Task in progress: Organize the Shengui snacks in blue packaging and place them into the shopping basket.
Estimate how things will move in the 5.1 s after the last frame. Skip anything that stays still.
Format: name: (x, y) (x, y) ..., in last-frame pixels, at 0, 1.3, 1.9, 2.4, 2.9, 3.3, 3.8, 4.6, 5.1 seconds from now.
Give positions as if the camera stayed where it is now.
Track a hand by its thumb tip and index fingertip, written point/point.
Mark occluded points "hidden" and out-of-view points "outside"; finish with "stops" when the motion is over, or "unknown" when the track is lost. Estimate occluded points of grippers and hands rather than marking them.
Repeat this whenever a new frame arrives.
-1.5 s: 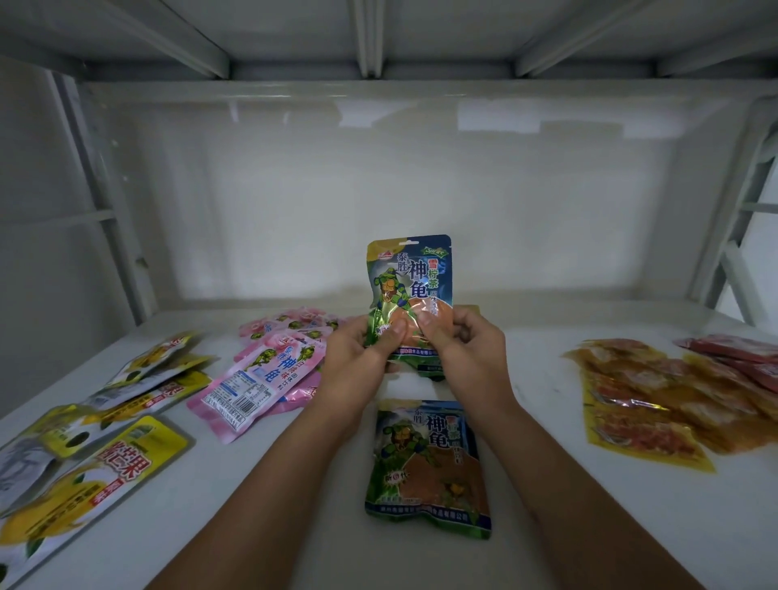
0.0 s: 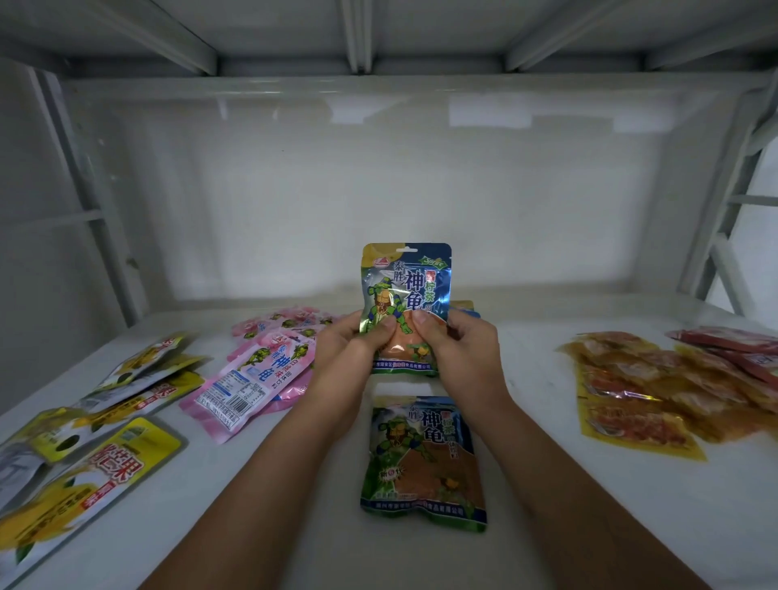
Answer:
blue Shengui snack packet: (405, 309) (413, 323) (411, 331) (407, 342) (408, 347) (402, 352) (406, 356) (398, 360) (397, 343)
left hand: (392, 325)/(402, 318) (391, 326)/(402, 314) (390, 312)/(397, 326) (384, 309)/(400, 308) (380, 306)/(401, 312) (376, 310)/(389, 308) (381, 288)/(389, 326) (369, 292)/(371, 331) (378, 299)/(393, 309)
right hand: (413, 305)/(414, 328) (439, 289)/(424, 330) (422, 296)/(417, 324) (430, 305)/(425, 306) (429, 310)/(429, 303) (428, 305)/(424, 311) (437, 295)/(435, 325) (422, 302)/(433, 344) (421, 302)/(432, 346)

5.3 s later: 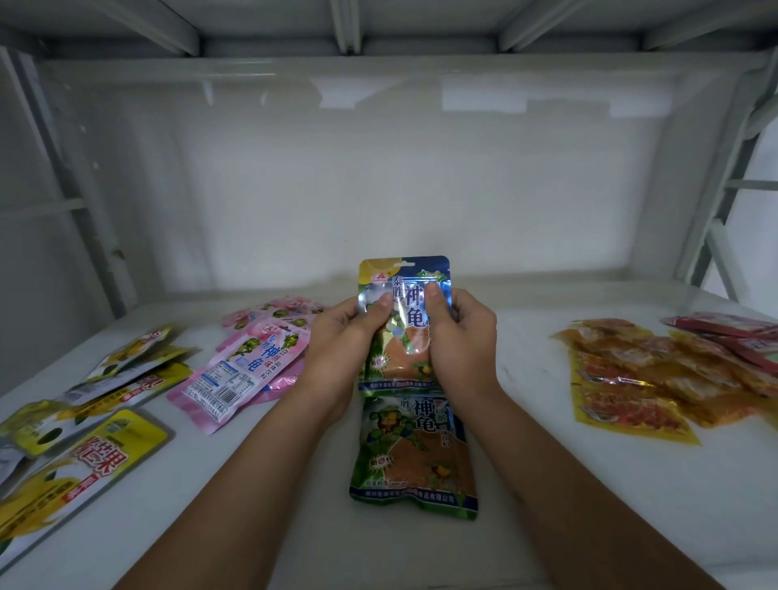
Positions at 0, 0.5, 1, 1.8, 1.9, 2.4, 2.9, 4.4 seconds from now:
blue Shengui snack packet: (404, 324) (388, 322) (404, 302) (394, 295) (395, 296) (391, 285) (402, 278) (402, 280)
left hand: (386, 297)/(399, 309) (373, 304)/(386, 307) (380, 307)/(386, 330) (370, 300)/(383, 306) (380, 301)/(390, 307) (385, 312)/(388, 300) (392, 312)/(397, 307) (384, 308)/(391, 306)
right hand: (432, 282)/(430, 323) (402, 301)/(402, 330) (408, 288)/(405, 309) (398, 304)/(395, 320) (403, 300)/(404, 330) (407, 291)/(417, 334) (419, 298)/(409, 305) (416, 287)/(412, 321)

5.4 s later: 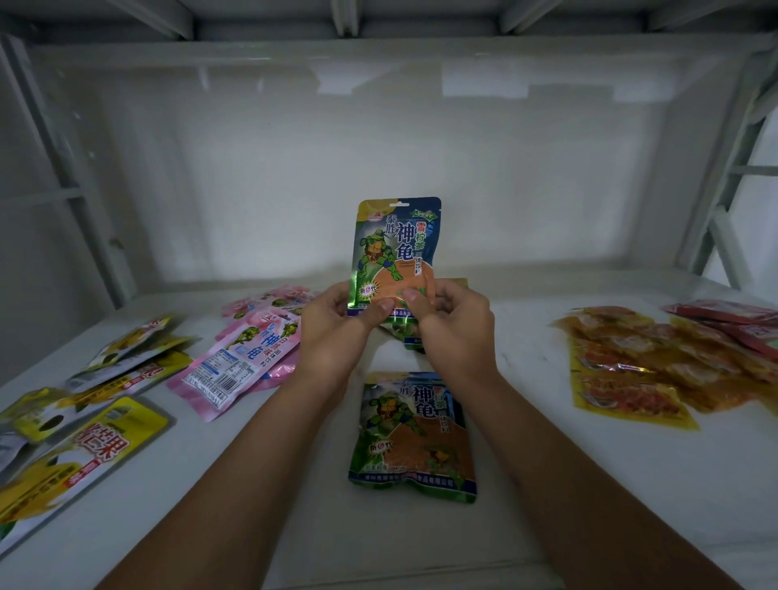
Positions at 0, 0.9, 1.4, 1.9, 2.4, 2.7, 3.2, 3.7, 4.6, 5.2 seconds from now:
blue Shengui snack packet: (394, 258) (399, 259) (388, 259) (387, 267) (381, 274) (384, 289) (390, 299) (405, 337) (404, 398) (404, 398)
blue Shengui snack packet: (413, 326) (413, 326) (413, 326) (413, 326) (413, 326) (413, 326) hidden hidden (427, 307) (421, 272)
left hand: (387, 303)/(373, 285) (375, 299)/(397, 301) (375, 294)/(387, 286) (378, 289)/(394, 288) (386, 292)/(396, 300) (383, 291)/(391, 294) (383, 288)/(390, 299) (391, 310)/(400, 310) (411, 325)/(404, 326) (399, 310)/(390, 295)
right hand: (410, 290)/(408, 292) (409, 299)/(412, 284) (415, 288)/(413, 280) (407, 277)/(412, 302) (405, 285)/(400, 300) (407, 285)/(405, 307) (412, 284)/(423, 316) (428, 302)/(428, 278) (455, 316)/(470, 321) (441, 283)/(454, 267)

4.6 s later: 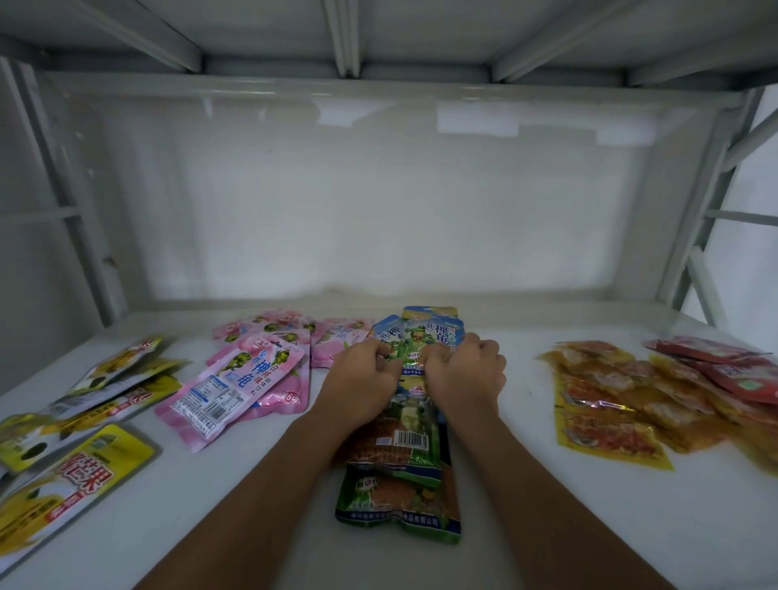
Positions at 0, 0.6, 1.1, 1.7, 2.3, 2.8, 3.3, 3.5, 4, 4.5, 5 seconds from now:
blue Shengui snack packet: (417, 342) (413, 309) (398, 304) (392, 300) (397, 299) (402, 303) (397, 310) (405, 314) (403, 328) (399, 340) (395, 334)
left hand: (401, 356)/(394, 356) (390, 340)/(381, 326) (390, 317)/(398, 320) (380, 315)/(394, 320) (385, 321)/(398, 323) (396, 319)/(398, 324) (391, 312)/(396, 315) (401, 320)/(406, 321) (388, 309)/(397, 316) (382, 304)/(394, 304) (378, 296)/(386, 291)
right hand: (443, 347)/(458, 352) (431, 315)/(444, 300) (423, 308)/(414, 321) (406, 310)/(402, 326) (424, 298)/(424, 323) (414, 302)/(412, 315) (407, 307)/(402, 310) (412, 302)/(407, 306) (415, 299)/(407, 301) (421, 298)/(412, 296) (412, 297)/(399, 305)

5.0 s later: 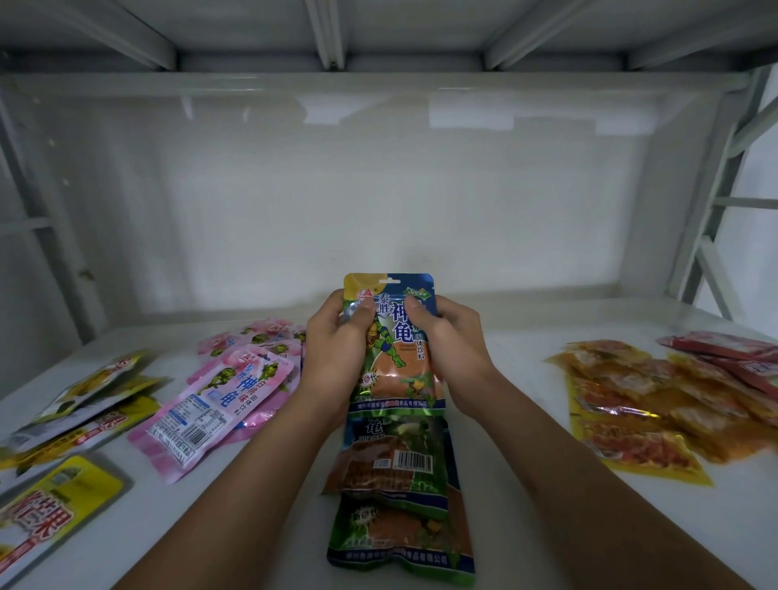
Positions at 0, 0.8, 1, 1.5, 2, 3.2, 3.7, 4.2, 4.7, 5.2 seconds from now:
blue Shengui snack packet: (391, 342) (400, 314) (385, 308) (392, 294) (397, 291) (389, 281) (384, 288) (391, 295) (394, 294) (400, 289)
left hand: (372, 301)/(380, 295) (389, 315)/(396, 320) (373, 309)/(381, 311) (387, 315)/(396, 324) (389, 311)/(394, 316) (376, 317)/(394, 316) (376, 311)/(381, 304) (378, 309)/(388, 312) (378, 312)/(390, 309) (387, 315)/(391, 313)
right hand: (409, 300)/(396, 310) (416, 296)/(409, 296) (396, 307)/(389, 333) (401, 293)/(395, 317) (405, 302)/(401, 331) (396, 320)/(405, 307) (391, 313)/(404, 314) (400, 304)/(416, 334) (416, 290)/(398, 315) (419, 303)/(406, 321)

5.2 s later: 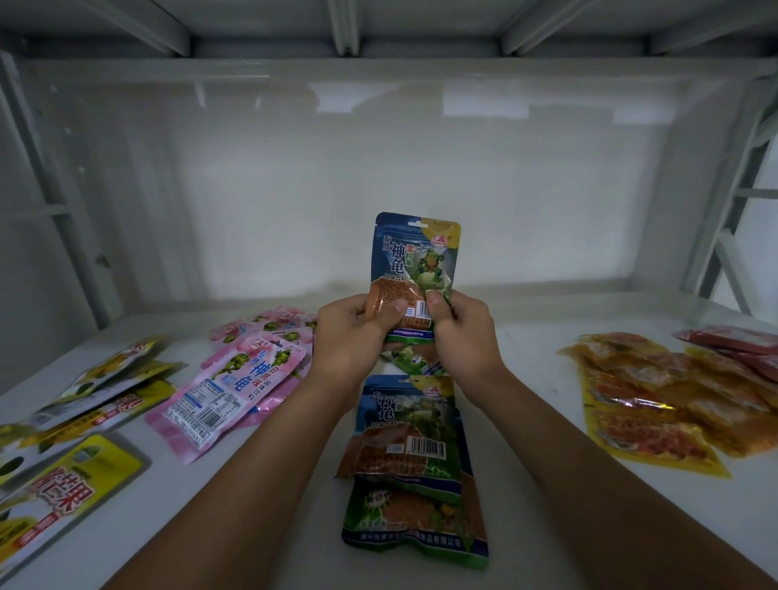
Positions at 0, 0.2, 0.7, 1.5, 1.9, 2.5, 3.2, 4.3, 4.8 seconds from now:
blue Shengui snack packet: (413, 277) (411, 281) (410, 276) (396, 284) (398, 288) (398, 303) (400, 317) (405, 334) (407, 340)
left hand: (400, 303)/(404, 301) (405, 299)/(405, 306) (396, 300)/(397, 301) (394, 295)/(398, 306) (394, 294)/(398, 301) (391, 288)/(401, 301) (385, 291)/(396, 305) (383, 292)/(401, 291) (391, 299)/(409, 297)
right hand: (432, 292)/(418, 310) (432, 290)/(426, 293) (409, 289)/(411, 293) (405, 290)/(401, 315) (411, 285)/(398, 303) (414, 285)/(405, 301) (431, 274)/(416, 311) (427, 282)/(429, 309) (436, 291)/(436, 301)

